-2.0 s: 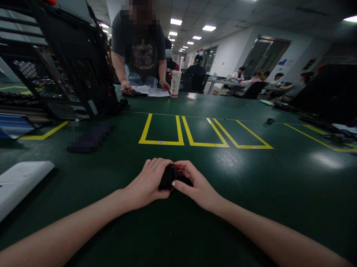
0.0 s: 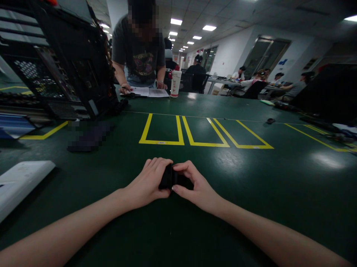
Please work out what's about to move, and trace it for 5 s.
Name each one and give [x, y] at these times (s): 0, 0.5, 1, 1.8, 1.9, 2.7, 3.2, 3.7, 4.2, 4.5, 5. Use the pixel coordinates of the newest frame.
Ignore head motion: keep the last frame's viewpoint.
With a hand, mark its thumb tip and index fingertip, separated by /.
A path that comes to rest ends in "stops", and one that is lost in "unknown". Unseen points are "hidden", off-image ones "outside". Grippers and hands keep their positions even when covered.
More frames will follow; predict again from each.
right hand: [175, 187]/[174, 172] [176, 188]/[173, 171] [175, 186]/[172, 169] [175, 184]/[177, 173] [175, 184]/[176, 170] [170, 186]/[174, 171] [173, 182]/[172, 174] [174, 179]/[172, 173] [174, 184]/[171, 175] [174, 180]/[171, 169] [174, 178]/[172, 171]

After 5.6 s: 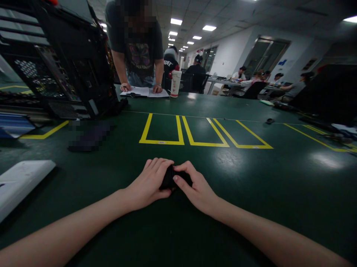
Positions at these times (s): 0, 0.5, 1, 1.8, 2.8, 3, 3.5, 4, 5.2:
right hand: [175, 178]/[173, 173] [175, 187]/[172, 173] [175, 184]/[172, 173] [174, 182]/[172, 173] [175, 182]/[172, 172] [175, 186]/[174, 173] stops

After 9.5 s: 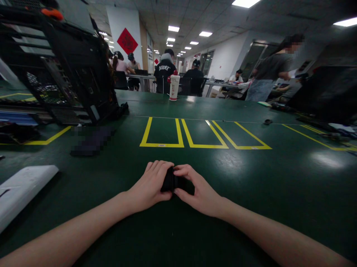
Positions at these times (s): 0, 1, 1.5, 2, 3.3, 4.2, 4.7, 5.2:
right hand: [178, 192]/[174, 176] [177, 187]/[172, 171] [176, 185]/[173, 169] [176, 184]/[174, 171] [176, 191]/[174, 174] [176, 186]/[173, 171] stops

